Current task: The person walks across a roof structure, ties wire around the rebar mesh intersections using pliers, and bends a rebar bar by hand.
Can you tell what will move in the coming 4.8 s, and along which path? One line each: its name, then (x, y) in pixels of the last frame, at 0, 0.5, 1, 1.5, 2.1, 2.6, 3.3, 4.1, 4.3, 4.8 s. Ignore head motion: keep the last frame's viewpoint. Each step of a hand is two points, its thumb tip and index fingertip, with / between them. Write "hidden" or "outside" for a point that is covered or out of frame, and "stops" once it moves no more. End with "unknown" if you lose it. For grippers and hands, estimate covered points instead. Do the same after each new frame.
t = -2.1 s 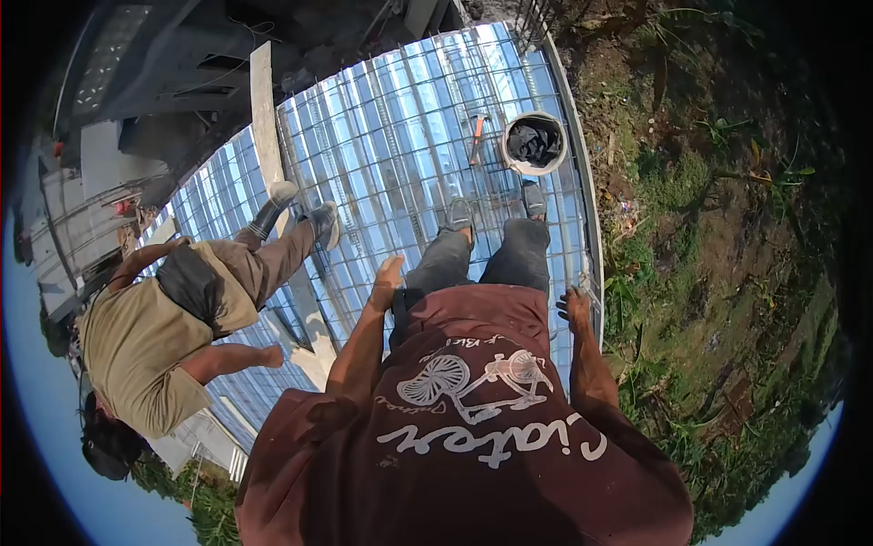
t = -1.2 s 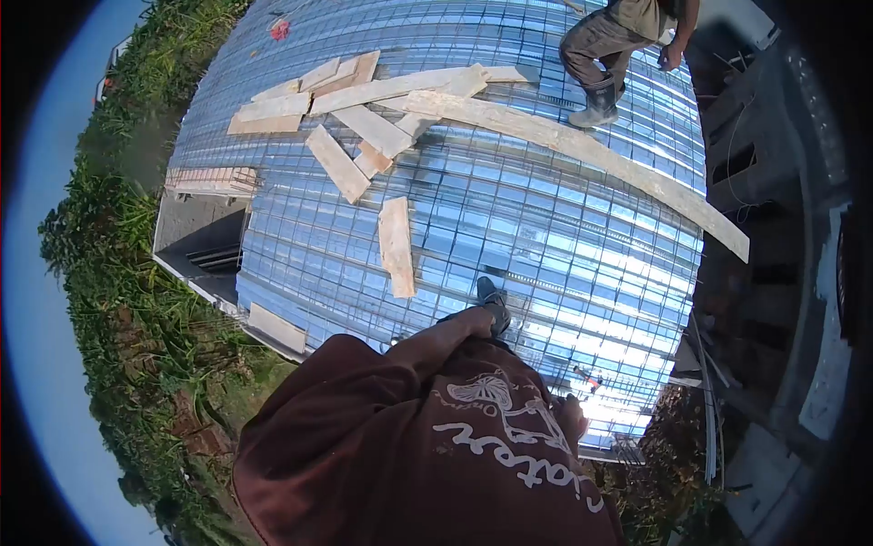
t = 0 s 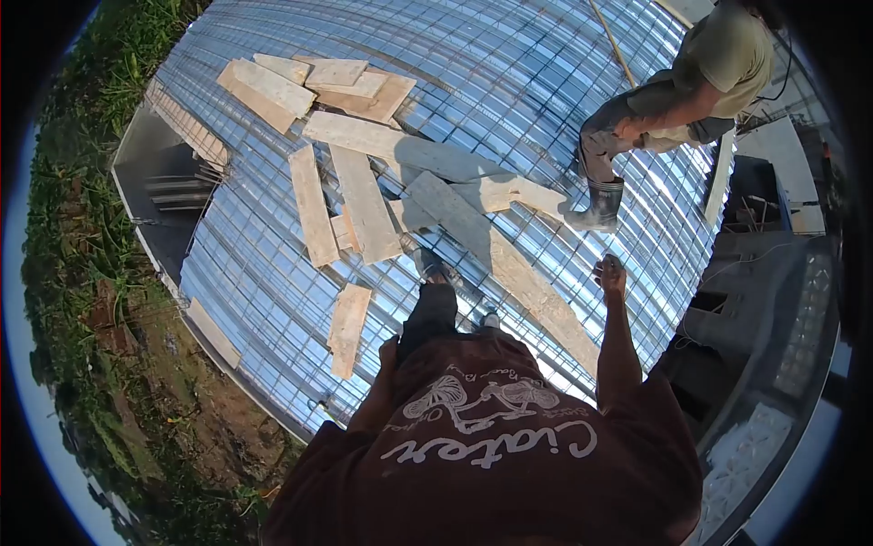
left hand: (405, 345)/(402, 338) (351, 224)/(353, 229) (400, 142)/(400, 156) (405, 29)/(406, 34) outside outside outside outside outside outside
right hand: (604, 278)/(602, 275) (520, 262)/(521, 267) (535, 134)/(543, 133) outside outside outside outside outside outside outside

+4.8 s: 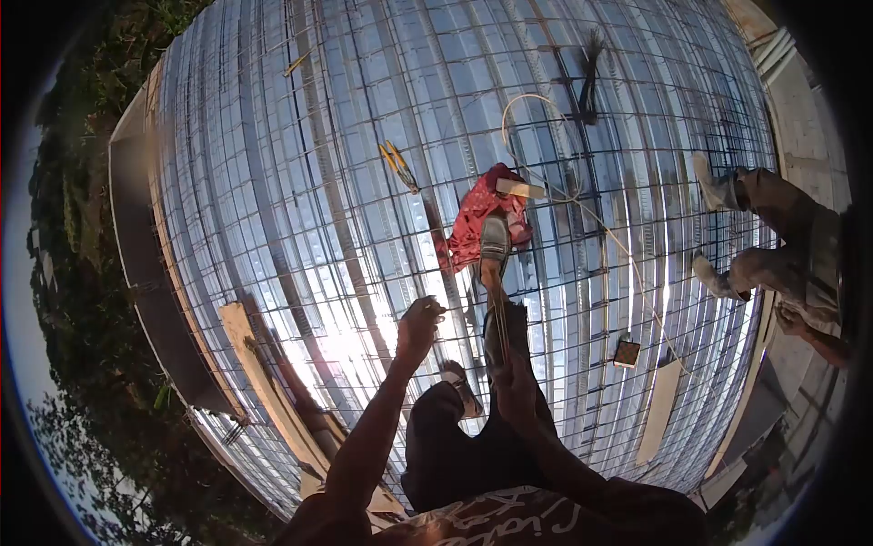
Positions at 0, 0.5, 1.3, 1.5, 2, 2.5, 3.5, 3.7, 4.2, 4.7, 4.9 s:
red-handled pliers: (499, 325) (568, 252) (473, 122) (475, 125) (230, 212) (150, 212) (133, 68) (107, 80) (89, 104) (84, 91) (81, 87)
left hand: (431, 303)/(434, 299) (446, 135)/(439, 130) (375, 254)/(375, 252) (349, 258)/(352, 259) (209, 223)/(218, 217) (116, 244)/(123, 237) (89, 211)/(94, 213) (82, 224)/(88, 223) (80, 185)/(89, 184) (62, 157)/(70, 157) (43, 169)/(51, 169)
right hand: (501, 371)/(506, 353) (556, 254)/(554, 267) (474, 136)/(485, 138) (477, 141)/(485, 139) (230, 257)/(230, 253) (145, 236)/(153, 235) (125, 87)/(130, 79) (96, 112)/(100, 106) (79, 112)/(83, 108) (76, 90)/(79, 86) (72, 90)/(76, 87)

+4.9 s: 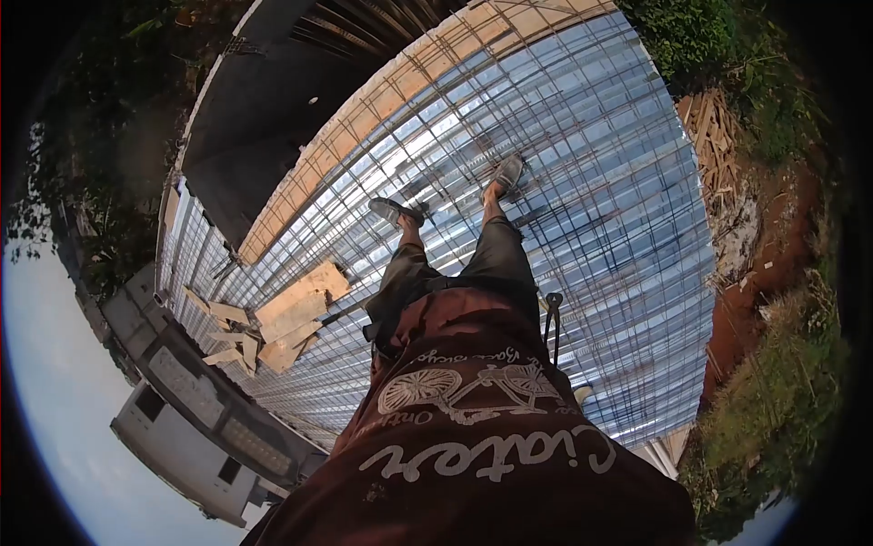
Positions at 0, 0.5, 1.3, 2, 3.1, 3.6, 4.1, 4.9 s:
red-handled pliers: (552, 325) (515, 286) (520, 118) (505, 106) stops
left hand: (400, 397)/(404, 380) (317, 380)/(330, 367) (373, 65)/(372, 77) (412, 77)/(416, 86) (414, 75)/(410, 71) (416, 74)/(414, 72) (415, 75)/(410, 69) (416, 77)/(415, 77)
right hand: (535, 371)/(538, 372) (491, 348)/(493, 351) (507, 127)/(513, 138) (421, 61)/(420, 61) (420, 63)/(419, 63) stops

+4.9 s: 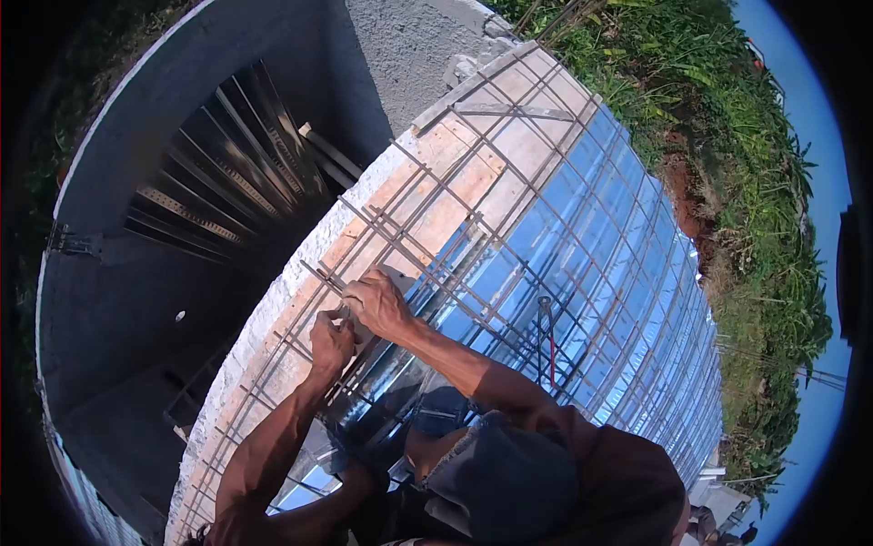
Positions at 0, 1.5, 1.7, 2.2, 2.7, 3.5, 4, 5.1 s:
red-handled pliers: (547, 336) (547, 336) (547, 336) (547, 336) (557, 324) (370, 298) (352, 304) (387, 280)
thin tie wire: (342, 311) (309, 296) (321, 300) (340, 301) (354, 304) (347, 311) (345, 317) hidden
left hand: (349, 322)/(343, 319) (277, 289)/(278, 281) (308, 304)/(309, 297) (332, 289)/(336, 293) (338, 296)/(350, 290) (352, 318)/(363, 315) (350, 320)/(363, 316) (380, 259)/(392, 253)
right hand: (349, 300)/(351, 295) (342, 300)/(335, 293) (348, 301)/(346, 298) (450, 291)/(460, 264) (545, 346)/(553, 338) (404, 293)/(395, 290) (379, 298)/(371, 289) (428, 264)/(432, 260)

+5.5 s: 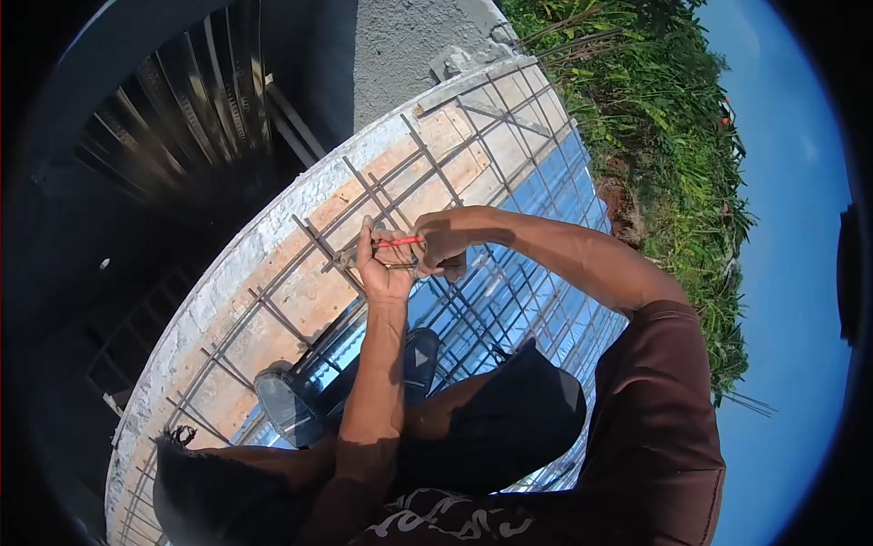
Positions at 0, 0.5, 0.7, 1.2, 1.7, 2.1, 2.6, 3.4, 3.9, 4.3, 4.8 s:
red-handled pliers: (393, 253) (390, 259) (388, 254) (392, 260) (391, 257) (385, 255) (390, 264) (378, 254) (374, 261) (401, 283) (401, 283)
thin tie wire: hidden hidden hidden hidden hidden hidden hidden (360, 244) (356, 167) (553, 268) (487, 312)
left hand: (366, 230)/(369, 218) (368, 234)/(376, 224) (363, 230)/(362, 214) (364, 231)/(369, 219) (359, 232)/(359, 223) (360, 234)/(367, 230) (362, 241)/(369, 236) (389, 244)/(358, 268) (389, 182)/(379, 214) (553, 257)/(527, 303) (427, 361)/(418, 361)
right hand: (426, 274)/(436, 267) (424, 274)/(436, 281) (418, 263)/(432, 258) (418, 281)/(434, 283) (421, 286)/(438, 269) (414, 269)/(420, 267) (416, 284)/(426, 275) (399, 288)/(401, 293) (429, 295)/(409, 275) (558, 270)/(567, 250) (429, 361)/(424, 352)

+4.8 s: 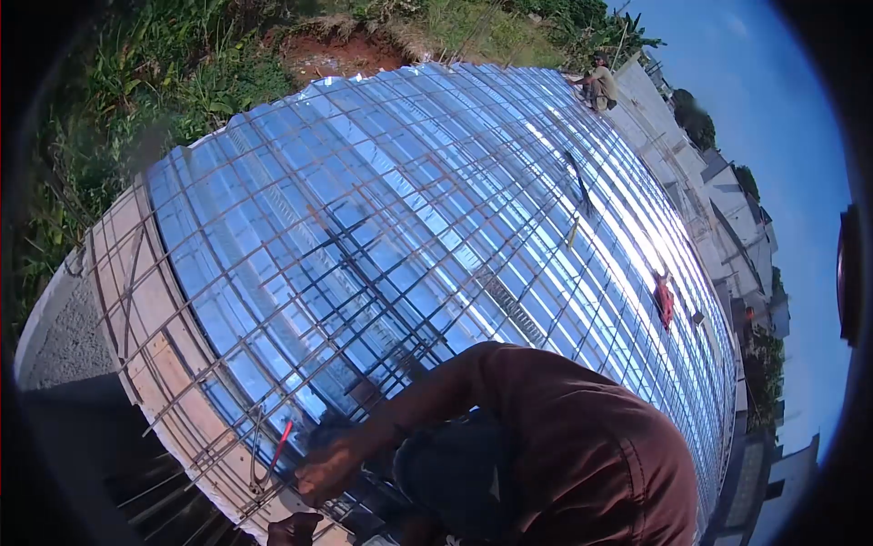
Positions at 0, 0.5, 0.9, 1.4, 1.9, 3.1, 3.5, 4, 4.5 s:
red-handled pliers: (269, 448) (269, 448) (269, 448) (265, 466) (245, 418) (266, 320) stops
thin tie wire: (243, 489) (296, 496) (307, 505) (246, 530) outside (254, 537) (273, 543) (283, 535) (275, 487)
left hand: (301, 523)/(308, 516) (290, 522)/(291, 512) (304, 529)/(303, 514) (260, 544)/(263, 536) outside outside/(269, 543) outside outside/(297, 541) (277, 497)/(278, 491)
right hand: (314, 494)/(309, 490) (311, 476)/(305, 480) (323, 478)/(317, 485) (282, 452)/(250, 445) (266, 424)/(252, 421) (312, 393)/(297, 370) (321, 370)/(303, 355) (323, 367)/(311, 353) (318, 378)/(299, 360)

